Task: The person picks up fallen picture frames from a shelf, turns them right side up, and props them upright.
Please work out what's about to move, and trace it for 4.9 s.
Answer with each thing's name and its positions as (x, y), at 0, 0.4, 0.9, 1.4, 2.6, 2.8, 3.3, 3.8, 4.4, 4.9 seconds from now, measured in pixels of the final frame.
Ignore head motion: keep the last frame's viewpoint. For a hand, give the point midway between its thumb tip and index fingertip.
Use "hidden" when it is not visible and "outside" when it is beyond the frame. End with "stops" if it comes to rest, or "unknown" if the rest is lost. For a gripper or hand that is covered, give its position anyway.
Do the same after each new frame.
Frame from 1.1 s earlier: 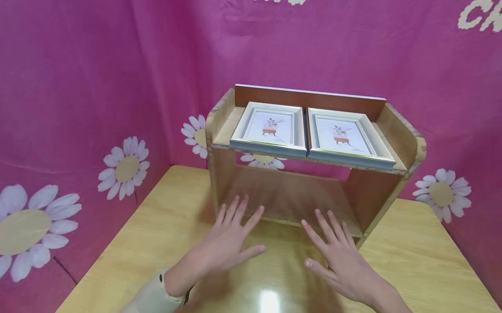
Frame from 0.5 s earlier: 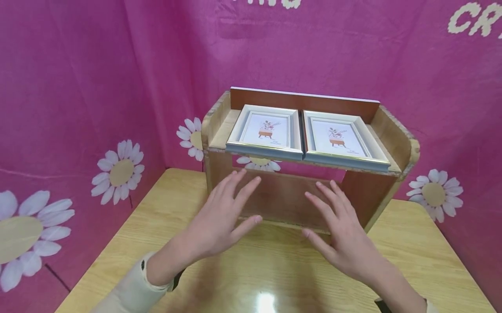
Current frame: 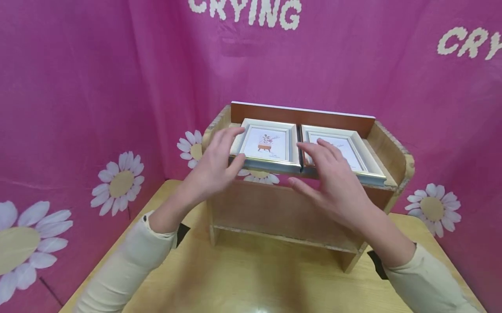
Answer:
cream picture frame with plant print: (266, 144) (266, 146) (267, 148) (268, 145) (261, 131) (261, 128) (262, 125) (263, 122) (259, 117) (256, 118)
left hand: (248, 145) (248, 137) (250, 139) (249, 141) (241, 145) (241, 144) (242, 144) (236, 132) (234, 132) (235, 139)
right hand: (293, 166) (282, 160) (284, 160) (283, 160) (296, 135) (300, 131) (293, 128) (294, 128) (292, 126) (291, 121)

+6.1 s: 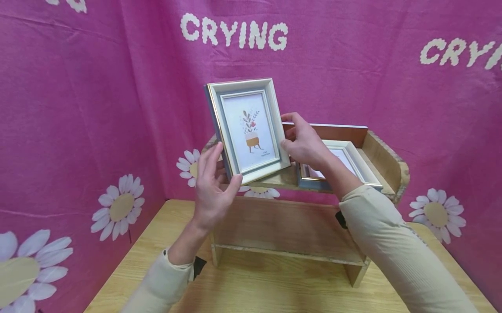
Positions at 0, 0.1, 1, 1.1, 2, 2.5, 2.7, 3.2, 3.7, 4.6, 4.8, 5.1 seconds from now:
cream picture frame with plant print: (249, 130) (249, 130) (252, 130) (252, 129) (260, 128) (262, 127) (264, 127) (261, 131) (261, 131) (258, 133) stops
left hand: (236, 158) (237, 159) (248, 162) (249, 163) (261, 165) (263, 164) (265, 164) (250, 160) (253, 160) (245, 160) (242, 160) (241, 160)
right hand: (283, 132) (282, 132) (279, 131) (279, 131) (278, 130) (289, 97) (272, 83) (247, 104) (246, 104) (241, 103) stops

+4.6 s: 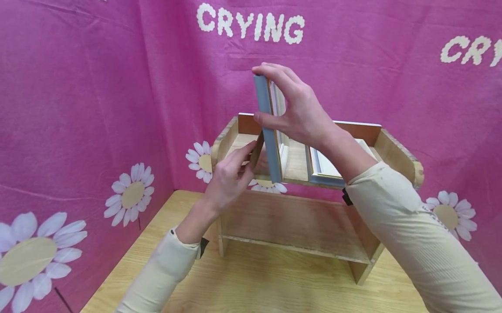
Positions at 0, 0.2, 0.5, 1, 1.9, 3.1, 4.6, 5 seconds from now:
left hand: (258, 154) (255, 154) (253, 154) (255, 155) (253, 153) (252, 146) (245, 145) (262, 149)
right hand: (257, 97) (255, 98) (255, 100) (261, 102) (258, 94) (251, 89) (248, 81) (252, 78)

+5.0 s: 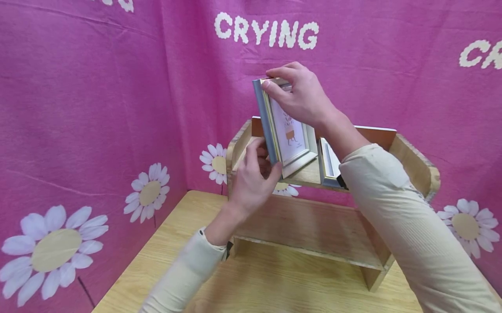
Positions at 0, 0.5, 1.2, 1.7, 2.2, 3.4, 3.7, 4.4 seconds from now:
left hand: (276, 151) (278, 152) (270, 150) (267, 149) (263, 148) (255, 141) stops
right hand: (267, 83) (269, 85) (276, 82) (286, 82) (292, 81) (301, 83) (303, 83) (309, 82)

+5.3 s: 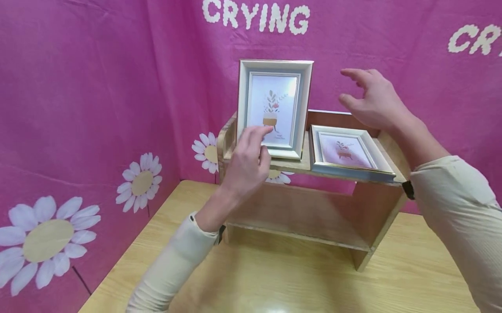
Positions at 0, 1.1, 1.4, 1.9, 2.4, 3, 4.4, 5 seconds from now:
cream picture frame with plant print: (347, 151) (348, 151) (348, 151) (351, 144) (351, 142) (355, 128) (363, 120) (368, 120)
left hand: (271, 139) (323, 149) (323, 150) (323, 152) (321, 155) (321, 152) (320, 149) (320, 148)
right hand: (340, 86) (378, 148) (380, 150) (391, 152) (391, 154) (393, 148) (393, 147) (399, 134)

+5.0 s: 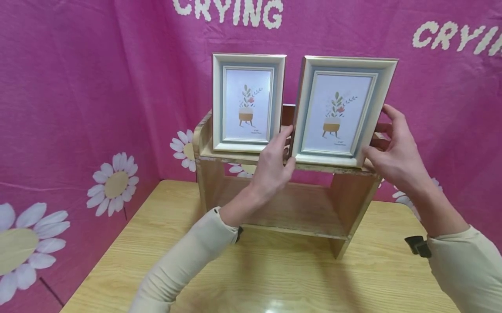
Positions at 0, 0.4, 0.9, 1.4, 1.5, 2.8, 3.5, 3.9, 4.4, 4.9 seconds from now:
left hand: (295, 142) (295, 141) (298, 143) (301, 142) (301, 143) (310, 148) (319, 150) (325, 150) stops
right hand: (368, 126) (372, 112) (372, 103) (369, 100) (369, 99) (367, 74) (359, 74) (359, 74) (359, 72) (372, 60)

